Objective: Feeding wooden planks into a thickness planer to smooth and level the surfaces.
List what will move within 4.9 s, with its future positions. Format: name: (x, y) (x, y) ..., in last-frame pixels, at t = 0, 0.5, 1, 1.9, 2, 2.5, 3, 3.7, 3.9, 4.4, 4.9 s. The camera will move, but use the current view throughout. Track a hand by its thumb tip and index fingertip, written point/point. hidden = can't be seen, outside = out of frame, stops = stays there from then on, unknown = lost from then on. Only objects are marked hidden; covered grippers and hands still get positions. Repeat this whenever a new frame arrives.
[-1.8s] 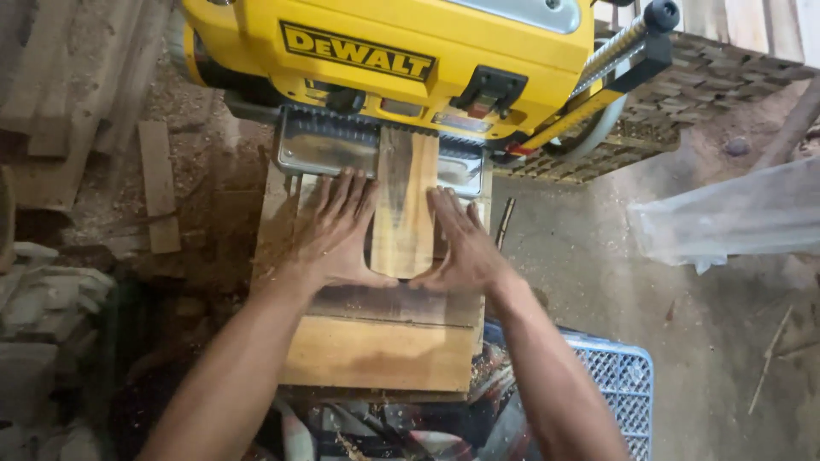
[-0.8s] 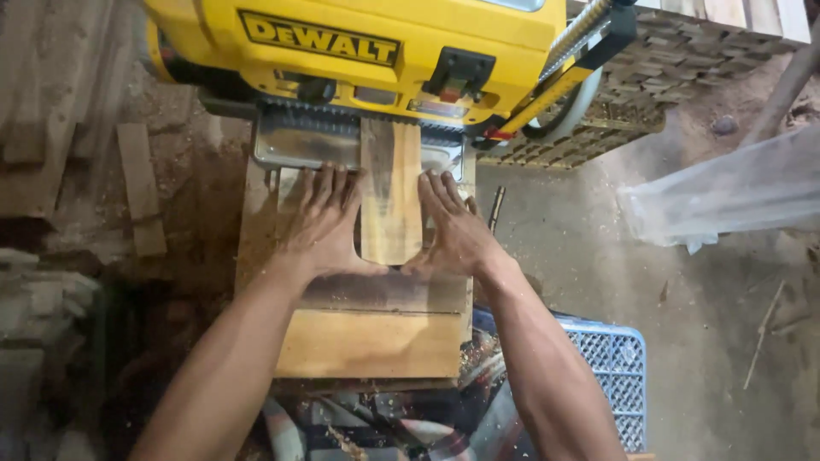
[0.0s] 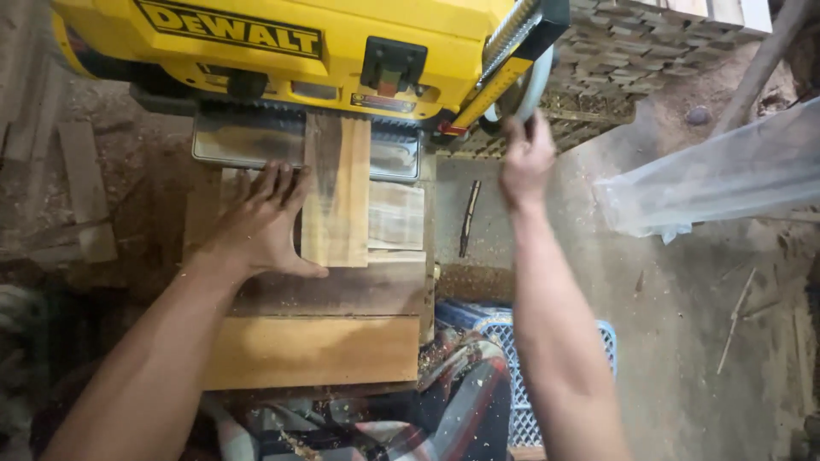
wooden plank with dark streak: (336, 191) (338, 189) (332, 175) (331, 158) (332, 157) (332, 155) (340, 149) (342, 139) (343, 137) (346, 126) hidden
left hand: (323, 285)/(306, 167) (333, 265)/(304, 167) (331, 243)/(282, 162) (327, 198)/(285, 166) (330, 193)/(289, 169) (329, 199)/(287, 151) (337, 182)/(294, 152) (340, 169)/(300, 162) (342, 157)/(310, 165) (317, 147)/(297, 148) (292, 226)/(223, 182)
right hand: (505, 117)/(515, 103) (373, 217)/(413, 159) (345, 243)/(376, 173) (339, 206)/(377, 173) (346, 202)/(377, 177) (347, 202)/(401, 146) (352, 180)/(388, 166) (368, 167)/(414, 167) (384, 161)/(409, 168) (371, 161)/(412, 160) (368, 228)/(416, 186)

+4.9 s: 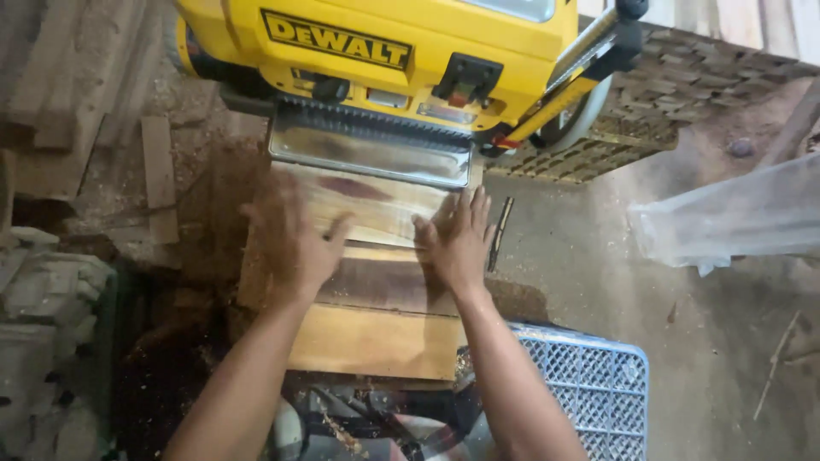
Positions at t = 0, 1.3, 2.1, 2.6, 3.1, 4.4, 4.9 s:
left hand: (350, 216)/(298, 169) (374, 249)/(316, 195) (375, 247)/(321, 196) (376, 246)/(333, 193) (375, 245)/(332, 193) (359, 229)/(333, 204) (369, 231)/(333, 187)
right hand: (422, 223)/(468, 188) (422, 239)/(467, 210) (422, 237)/(461, 209) (418, 237)/(440, 206) (418, 238)/(440, 206) (189, 203)/(184, 149) (473, 244)/(500, 223)

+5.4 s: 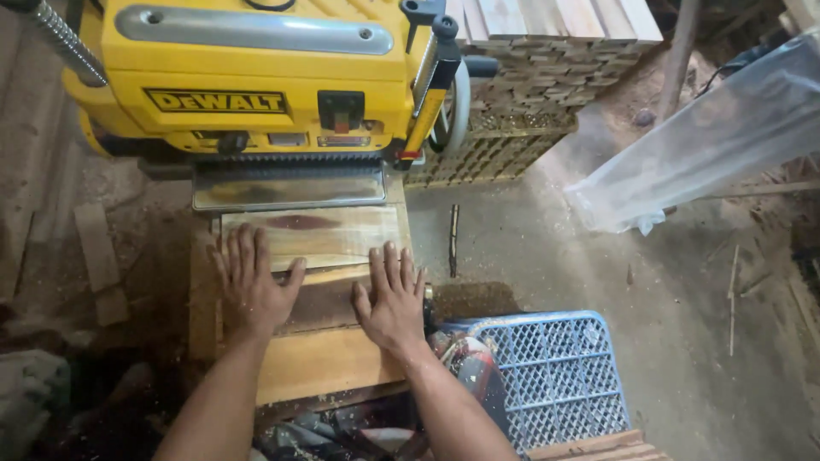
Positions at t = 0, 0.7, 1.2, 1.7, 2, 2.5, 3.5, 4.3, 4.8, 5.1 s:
orange-brown wooden plank: hidden hidden hidden hidden outside outside outside (582, 400) (330, 296) (278, 281)
left hand: (299, 257)/(261, 229) (302, 262)/(265, 231) (301, 260)/(263, 230) (401, 329)/(402, 282) (540, 448)/(550, 422) outside outside (507, 428)/(505, 385) (328, 356)/(309, 316) (291, 340)/(268, 307)
right hand: (356, 289)/(373, 250) (356, 290)/(375, 251) (357, 287)/(376, 247) (412, 321)/(419, 294) outside/(590, 442) outside outside outside/(557, 438) (373, 355)/(378, 312) (336, 325)/(339, 289)

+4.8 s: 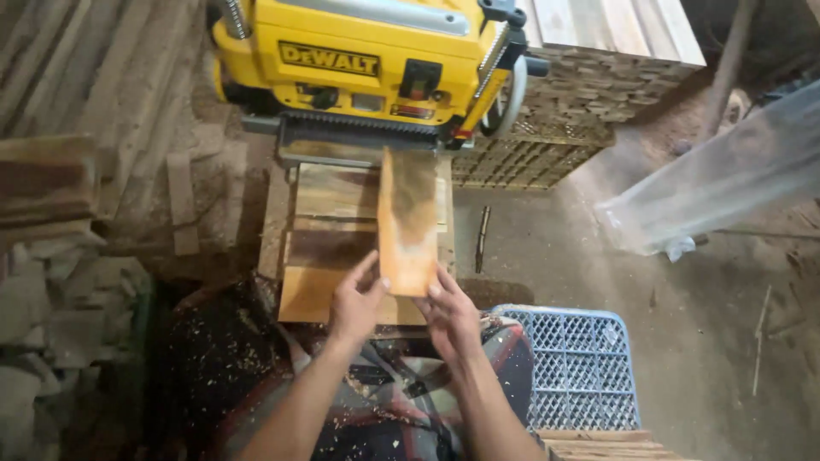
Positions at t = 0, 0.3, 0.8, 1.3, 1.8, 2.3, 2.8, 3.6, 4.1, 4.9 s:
orange-brown wooden plank: (409, 220) (374, 198) (359, 215) (360, 192) (355, 182) (357, 181) (392, 187) (397, 191) (339, 245) (123, 253)
left hand: (390, 284)/(376, 250) (364, 261)/(347, 234) (347, 242)/(361, 239) (348, 228)/(342, 223) (356, 266)/(333, 218) (358, 261)/(334, 215) (437, 273)/(418, 238) (333, 214)/(317, 200) (347, 255)/(344, 248) (167, 309)/(167, 277)
right hand: (427, 289)/(431, 259) (399, 258)/(402, 234) (348, 306)/(350, 275) (367, 269)/(377, 245) (365, 262)/(382, 235) (370, 261)/(394, 235) (437, 243)/(458, 224) (443, 234)/(459, 221) (389, 290)/(408, 265) (240, 329)/(242, 289)

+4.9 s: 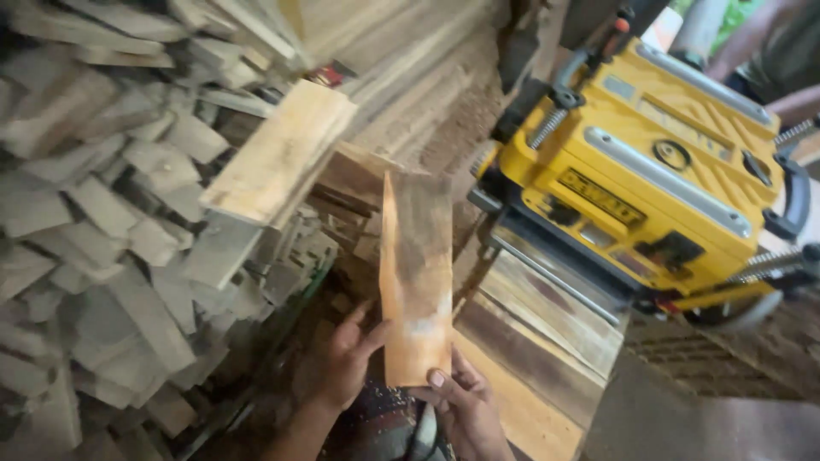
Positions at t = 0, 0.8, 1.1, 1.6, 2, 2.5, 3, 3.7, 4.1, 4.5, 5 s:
orange-brown wooden plank: (418, 278) (261, 147) (268, 151) (274, 156) (275, 153) (451, 181) (603, 175) (609, 139) (608, 137) (608, 137) hidden
small stack of pale planks: (279, 152) (279, 152) (279, 152) (308, 134) (319, 137) (517, 153) (560, 186) (584, 175) (597, 169) (597, 169) hidden
left hand: (390, 323)/(391, 293) (321, 321)/(339, 308) (255, 267)/(277, 253) (254, 182)/(259, 192) (276, 219)/(269, 214) (408, 243)/(426, 212) (586, 203)/(574, 215) (600, 161)/(583, 118) (547, 297)/(545, 267) (554, 460)/(557, 432) outside
right hand: (428, 373)/(431, 334) (244, 204)/(259, 210) (267, 202)/(283, 196) (264, 205)/(325, 201) (260, 209)/(316, 186) (448, 268)/(479, 239) (606, 227)/(631, 214) (617, 173)/(647, 150) (561, 299)/(577, 275) outside outside

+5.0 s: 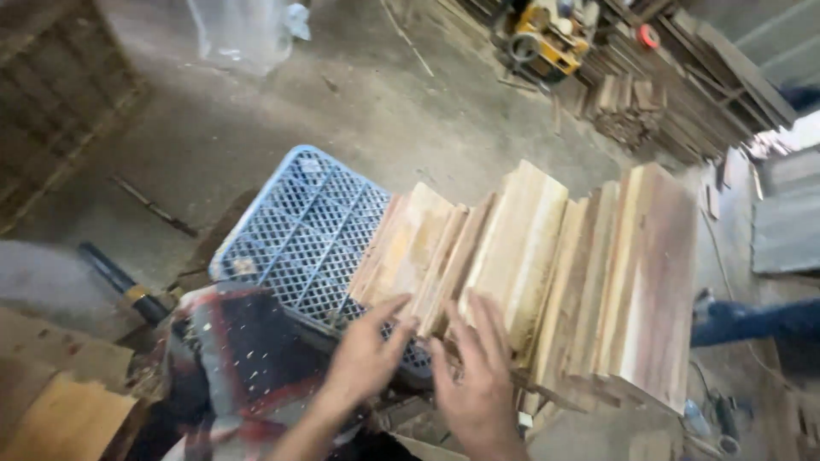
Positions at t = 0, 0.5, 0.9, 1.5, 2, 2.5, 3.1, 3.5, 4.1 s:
pale yellow wooden plank: (516, 254) (522, 236) (523, 248) (518, 243) (404, 275) outside outside outside outside
left hand: (413, 320)/(410, 298) (479, 284)/(455, 265) (492, 292)/(469, 270) (487, 302)/(465, 258) (388, 381)/(386, 343) outside outside outside outside
right hand: (433, 342)/(447, 302) (466, 322)/(485, 283) (473, 334)/(513, 280) (480, 324)/(515, 295) (387, 321)/(395, 275) outside/(7, 417) outside outside outside

